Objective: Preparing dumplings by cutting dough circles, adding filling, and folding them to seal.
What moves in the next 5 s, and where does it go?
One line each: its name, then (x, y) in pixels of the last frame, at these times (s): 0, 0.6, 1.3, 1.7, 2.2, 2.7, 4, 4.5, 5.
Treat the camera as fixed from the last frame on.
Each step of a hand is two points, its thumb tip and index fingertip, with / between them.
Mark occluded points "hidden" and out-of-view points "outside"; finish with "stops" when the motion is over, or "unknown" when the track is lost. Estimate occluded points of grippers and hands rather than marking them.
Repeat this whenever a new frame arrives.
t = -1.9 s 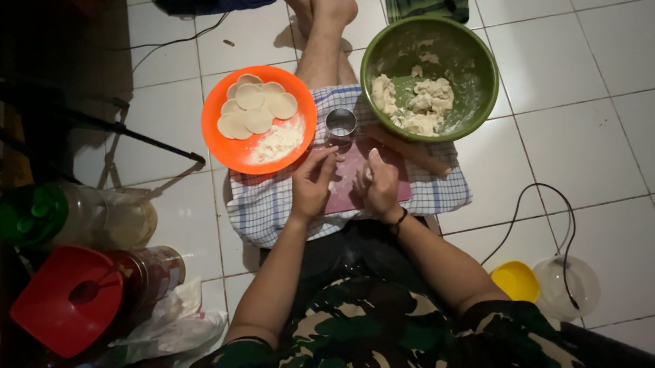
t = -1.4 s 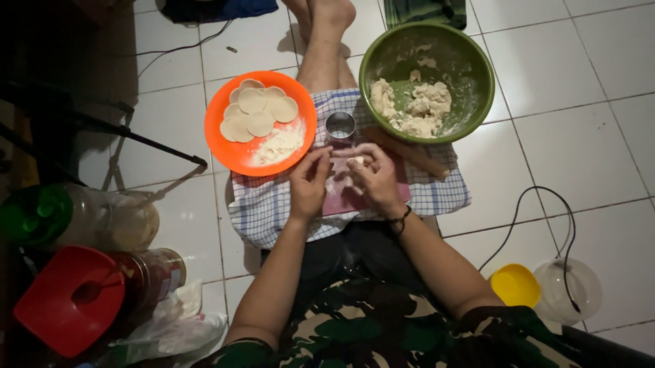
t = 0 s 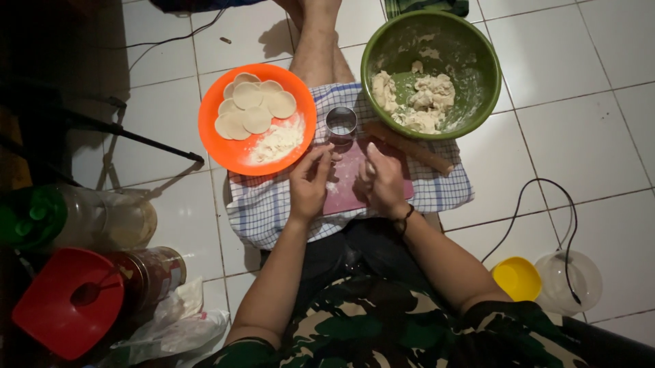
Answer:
small piece of dough: (369, 169) (360, 155) (377, 164) (364, 155) (363, 156) (374, 163) (369, 165) (360, 157) (362, 156)
right hand: (376, 142)/(379, 179) (365, 146)/(357, 144) (383, 140)/(387, 175) (373, 142)/(366, 145) (368, 145)/(360, 147) (384, 139)/(382, 173) (376, 140)/(378, 173) (364, 151)/(353, 143) (361, 150)/(354, 143)

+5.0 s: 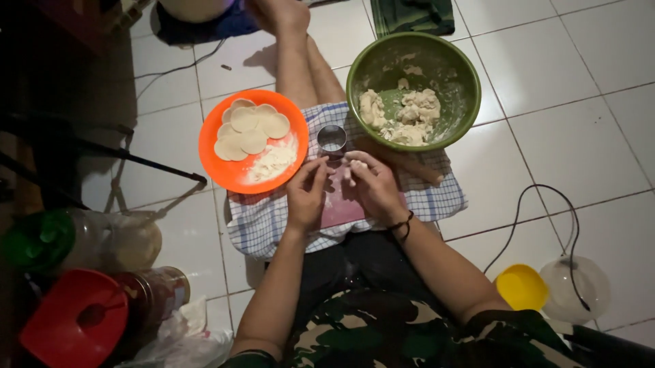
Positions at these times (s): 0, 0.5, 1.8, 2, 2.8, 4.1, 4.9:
small piece of dough: (358, 167) (368, 180) (365, 181) (367, 182) (363, 168) (358, 170) (345, 174)
right hand: (357, 161)/(350, 154) (372, 157)/(375, 192) (373, 155)/(373, 188) (373, 158)/(376, 192) (355, 163)/(347, 160) (360, 161)/(351, 172) (341, 178)/(339, 164)

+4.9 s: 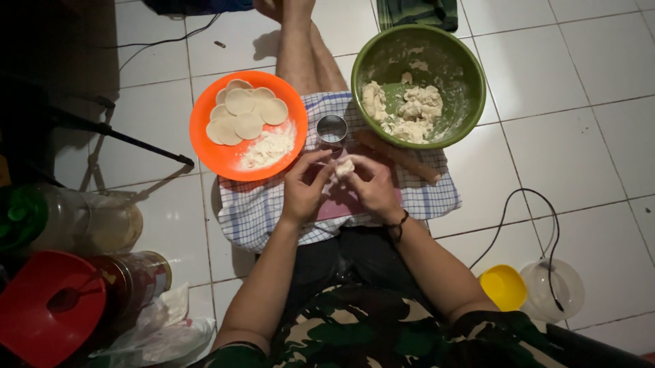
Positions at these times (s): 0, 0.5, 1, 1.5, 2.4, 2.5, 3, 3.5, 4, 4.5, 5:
left hand: (334, 164)/(331, 151) (336, 167)/(335, 152) (339, 168)/(339, 154) (339, 168)/(339, 158) (342, 171)/(341, 164) (342, 170)/(341, 162) (338, 169)/(335, 164) (343, 173)/(341, 166) (340, 170)/(339, 161) (337, 166)/(336, 150) (336, 165)/(338, 150)
right hand: (340, 172)/(339, 157) (332, 174)/(332, 166) (338, 169)/(333, 165) (336, 177)/(338, 151) (339, 176)/(348, 142) (338, 175)/(347, 142) (332, 183)/(334, 156) (344, 174)/(344, 154) (340, 171)/(339, 156) (333, 176)/(330, 164) (335, 176)/(334, 158)

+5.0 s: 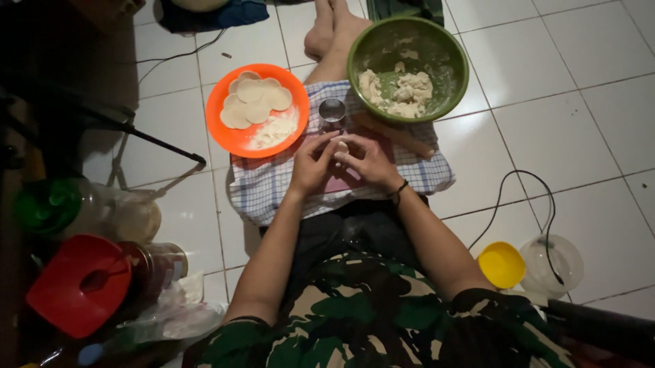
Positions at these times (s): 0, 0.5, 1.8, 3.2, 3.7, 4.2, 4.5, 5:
right hand: (336, 157)/(334, 141) (330, 163)/(330, 133) (334, 154)/(339, 127) (330, 160)/(335, 125) (328, 162)/(331, 131) (329, 166)/(330, 131) (327, 169)/(329, 132) (330, 161)/(337, 128)

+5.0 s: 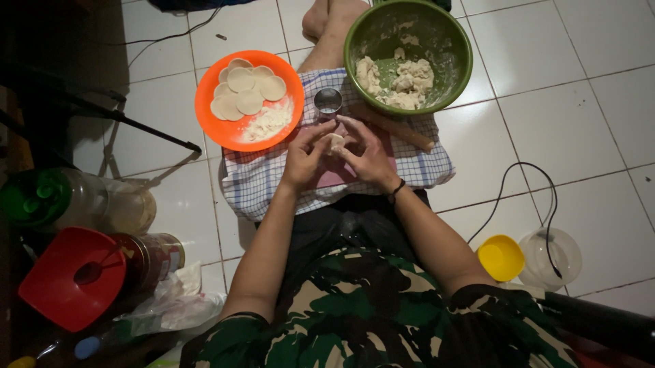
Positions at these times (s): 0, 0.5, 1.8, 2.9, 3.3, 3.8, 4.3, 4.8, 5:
left hand: (331, 138)/(334, 124) (329, 138)/(334, 129) (330, 137)/(337, 124) (334, 140)/(340, 135) (336, 142)/(340, 133) (333, 140)/(329, 124) (334, 143)/(337, 130) (338, 142)/(342, 131) (338, 144)/(345, 134)

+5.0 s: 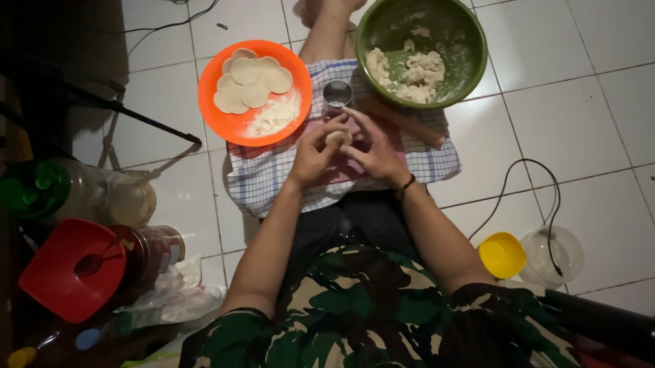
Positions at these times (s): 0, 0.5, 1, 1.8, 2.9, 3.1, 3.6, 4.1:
small piece of dough: (339, 138) (353, 140) (350, 139) (340, 138) (348, 143) (350, 147) (346, 139) (339, 146)

